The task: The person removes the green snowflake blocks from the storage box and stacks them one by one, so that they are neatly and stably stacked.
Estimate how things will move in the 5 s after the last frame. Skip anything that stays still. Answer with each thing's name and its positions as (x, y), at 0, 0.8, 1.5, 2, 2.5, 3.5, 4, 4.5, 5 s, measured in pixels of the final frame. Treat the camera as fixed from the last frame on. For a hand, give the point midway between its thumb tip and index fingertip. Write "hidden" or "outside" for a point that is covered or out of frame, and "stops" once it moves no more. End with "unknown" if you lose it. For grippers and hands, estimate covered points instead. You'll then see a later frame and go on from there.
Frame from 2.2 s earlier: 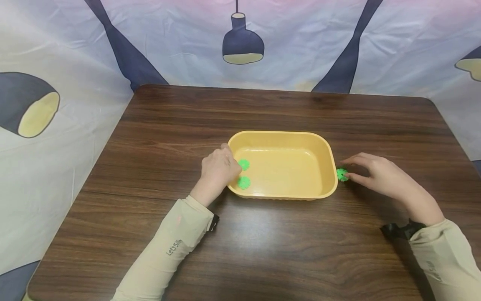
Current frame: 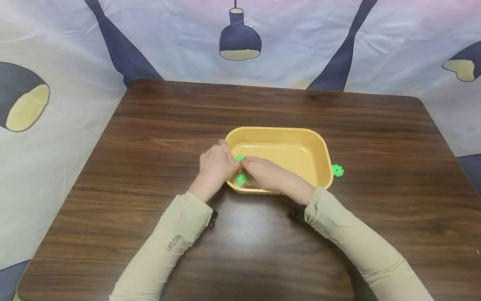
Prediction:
green snowflake block: (241, 180) (275, 171) (348, 157) (339, 168) stops
left hand: (226, 161) (224, 157) (226, 155) (226, 156) (226, 156) (221, 150) (223, 154) stops
right hand: (235, 180) (267, 173) (340, 160) (332, 170) (331, 171) (336, 167) (318, 148) (242, 155) (227, 163)

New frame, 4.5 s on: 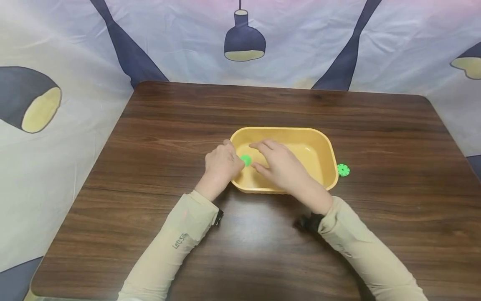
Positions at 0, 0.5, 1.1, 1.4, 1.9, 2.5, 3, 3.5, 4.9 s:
green snowflake block: (246, 161) (246, 161) (246, 168) (246, 169) (256, 160) (336, 148) (352, 162) (344, 167) (344, 168)
right hand: (246, 155) (232, 162) (234, 168) (238, 170) (248, 161) (328, 150) (345, 163) (337, 168) (334, 167)

